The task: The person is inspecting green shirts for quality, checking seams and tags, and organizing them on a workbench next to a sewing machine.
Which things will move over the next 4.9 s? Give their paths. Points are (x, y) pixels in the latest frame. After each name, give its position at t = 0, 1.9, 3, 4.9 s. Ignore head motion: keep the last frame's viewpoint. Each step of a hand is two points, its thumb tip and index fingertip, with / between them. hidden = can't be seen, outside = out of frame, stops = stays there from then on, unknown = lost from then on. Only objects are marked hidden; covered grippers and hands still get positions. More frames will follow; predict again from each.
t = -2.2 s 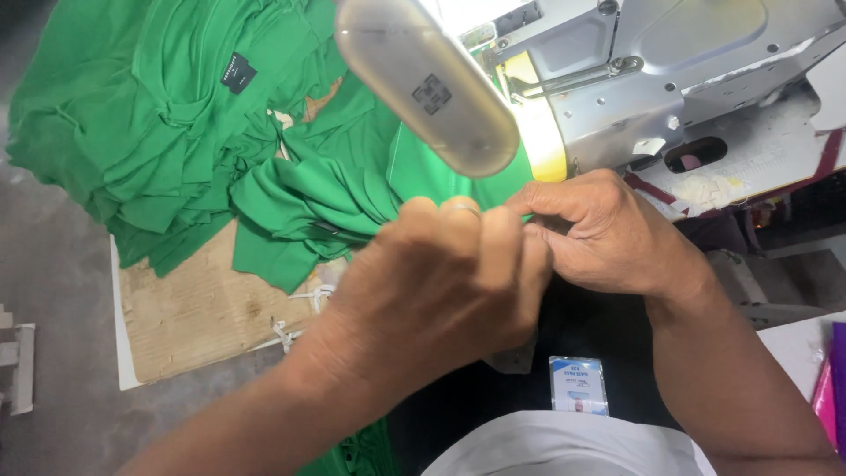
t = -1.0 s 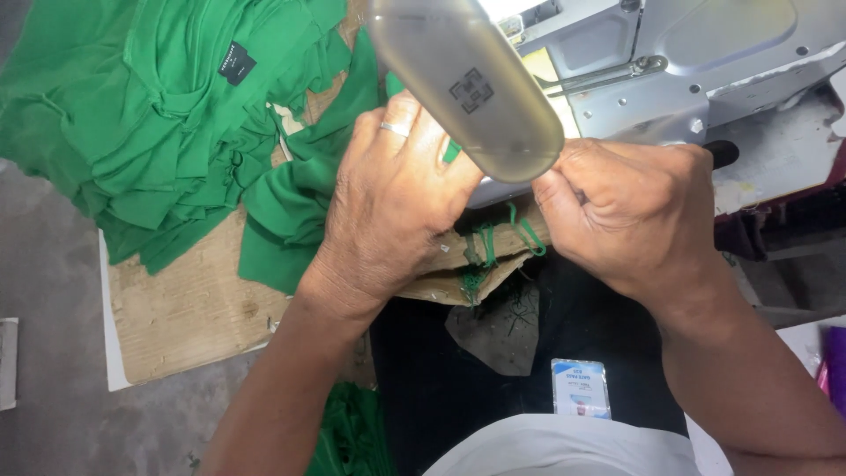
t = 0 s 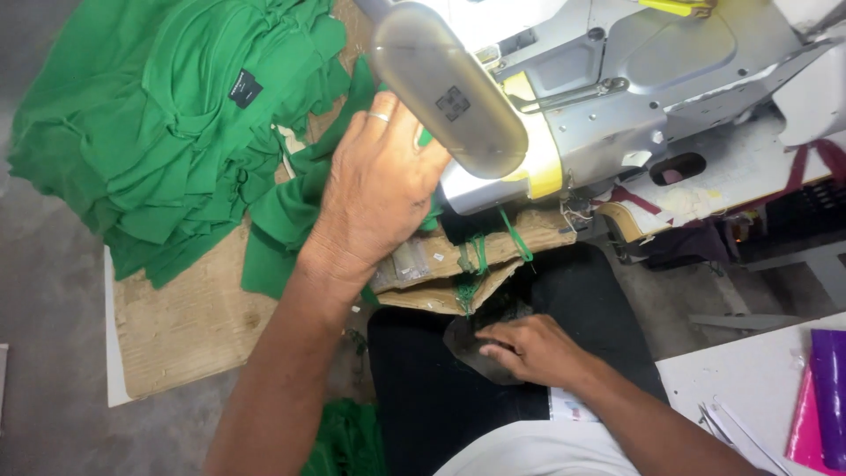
green T-shirt: (297, 198) (314, 217) (232, 286) (373, 127)
left hand: (413, 141)/(429, 154) (191, 269)/(187, 251) (359, 317)/(379, 304) unknown
right hand: (483, 351)/(476, 335) (488, 436)/(486, 438) (437, 375)/(436, 296) (486, 301)/(478, 289)

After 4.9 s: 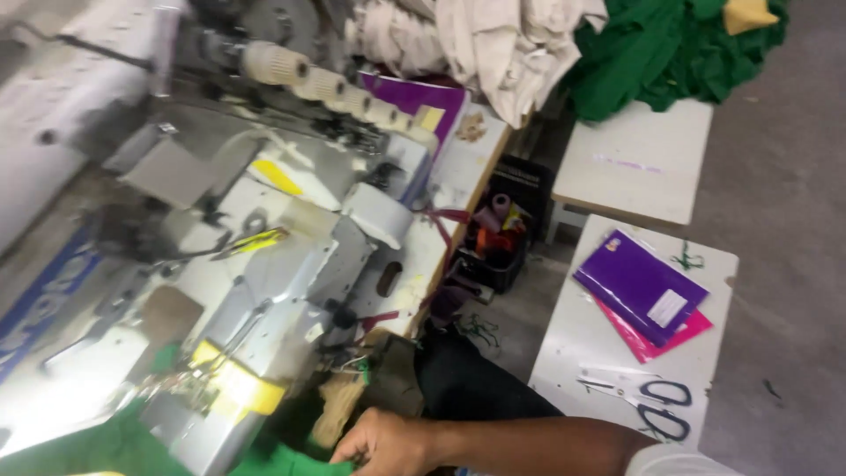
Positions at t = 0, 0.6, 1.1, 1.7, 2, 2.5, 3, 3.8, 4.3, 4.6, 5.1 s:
green T-shirt: (126, 452) (126, 445) outside outside outside outside outside outside outside outside outside
right hand: outside outside (378, 465)/(342, 469) (394, 462)/(395, 461) (393, 440)/(391, 454) (397, 451)/(412, 461) outside outside (268, 390)/(294, 409) (253, 384)/(303, 416) (262, 397)/(288, 405)

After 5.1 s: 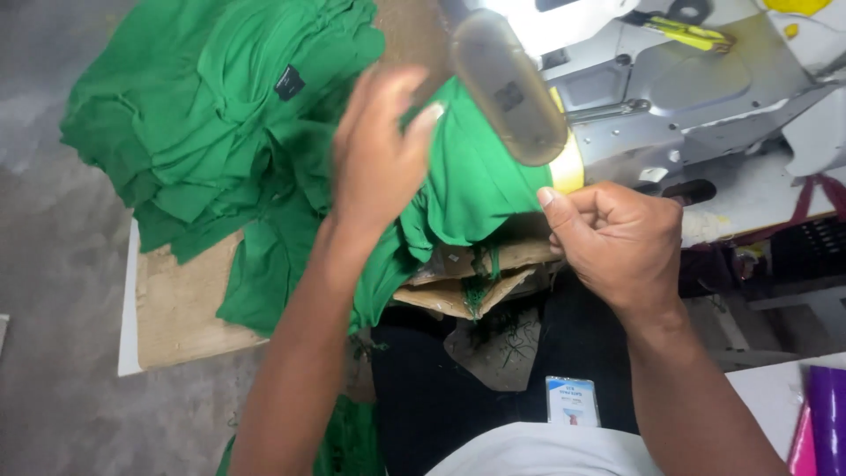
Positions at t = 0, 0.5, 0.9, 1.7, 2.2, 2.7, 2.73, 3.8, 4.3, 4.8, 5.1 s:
green T-shirt: (416, 212) (372, 215) (407, 196) (450, 219) (345, 165) (343, 166) (343, 167) (375, 186) (355, 188) (337, 191) (331, 192)
left hand: (434, 108)/(422, 72) (237, 269)/(227, 278) (416, 202)/(403, 163) (487, 179)/(446, 155) (455, 209)/(459, 227) (444, 206)/(456, 232) (448, 207)/(458, 231) (509, 187)/(501, 202) (488, 159)/(504, 169) (460, 148)/(474, 158) (453, 148)/(475, 149)
right hand: (547, 192)/(555, 220) (515, 211)/(524, 190) (514, 286)/(534, 283) (528, 231)/(533, 239) (532, 235)/(519, 229) (529, 240)/(523, 242) (528, 239)/(522, 241) (546, 214)/(534, 206) (566, 179)/(541, 178) (563, 157)/(603, 218) (541, 222)/(536, 201)

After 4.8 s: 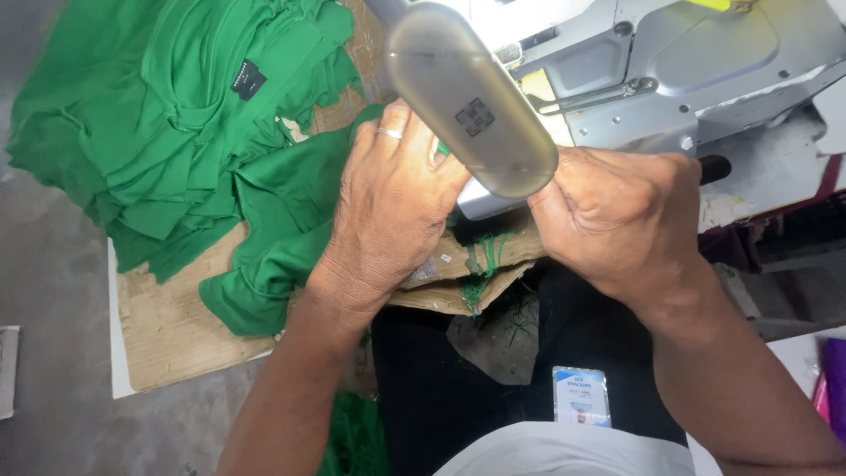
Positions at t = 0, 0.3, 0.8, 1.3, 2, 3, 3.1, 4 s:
green T-shirt: (297, 212) (292, 211) (275, 221) (353, 233) (328, 244) (336, 229) stops
left hand: (435, 149)/(452, 160) (428, 149)/(453, 149) (424, 133)/(436, 133) (452, 340)/(418, 322) (417, 372)/(400, 307) (455, 300)/(428, 251) (456, 289)/(439, 270) (457, 297)/(445, 302)
right hand: (555, 151)/(603, 223) (533, 227)/(526, 204) (495, 335)/(493, 322) (512, 310)/(505, 309) (505, 307)/(499, 309) (521, 297)/(521, 306) (521, 299)/(523, 308) (511, 300)/(514, 308)

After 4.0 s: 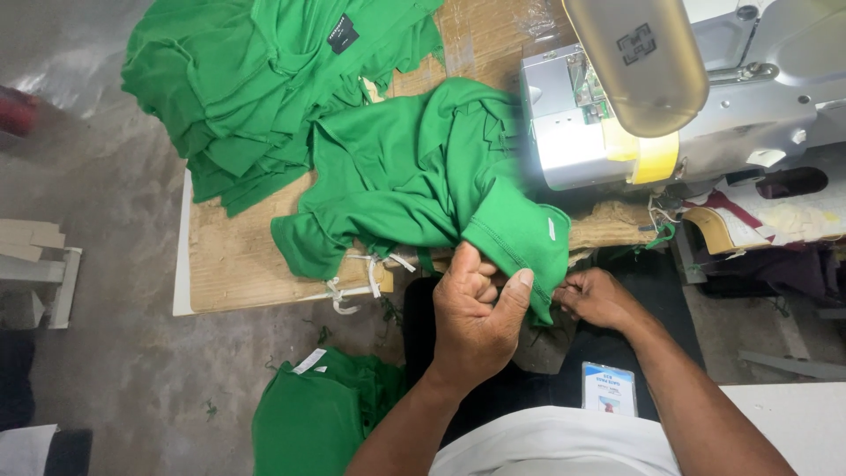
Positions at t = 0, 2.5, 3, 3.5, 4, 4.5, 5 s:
green T-shirt: (420, 182) (412, 429) (446, 236) (396, 213) (396, 235) (405, 223) (408, 216)
right hand: (555, 293)/(557, 302) (755, 401)/(778, 397) (565, 277)/(566, 269) (527, 303)/(524, 294) (544, 290)/(563, 276) (535, 297)/(567, 271) (623, 242)/(623, 244)

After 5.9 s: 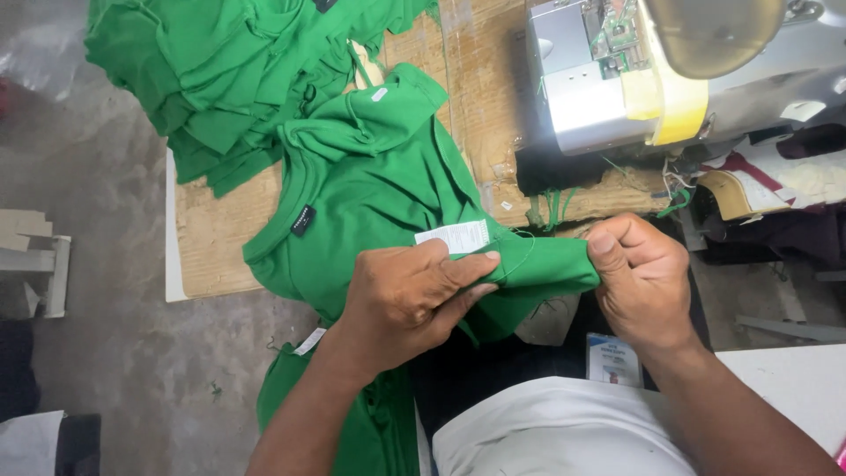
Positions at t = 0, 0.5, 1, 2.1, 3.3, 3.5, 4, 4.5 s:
green T-shirt: (383, 212) (384, 212) (436, 202) (505, 180) (452, 196) (468, 199) (505, 187) (511, 205)
left hand: (489, 281)/(493, 258) (455, 267)/(464, 255) (453, 169)/(473, 162) outside (339, 224)/(331, 214) (280, 173)/(266, 161) (514, 290)/(502, 275) (427, 335)/(451, 318)
right hand: (597, 236)/(587, 253) (556, 312)/(576, 261) (596, 270)/(597, 263) (653, 171)/(628, 171) (565, 252)/(572, 251) (606, 262)/(603, 274) (599, 300)/(595, 290) (616, 286)/(587, 254)

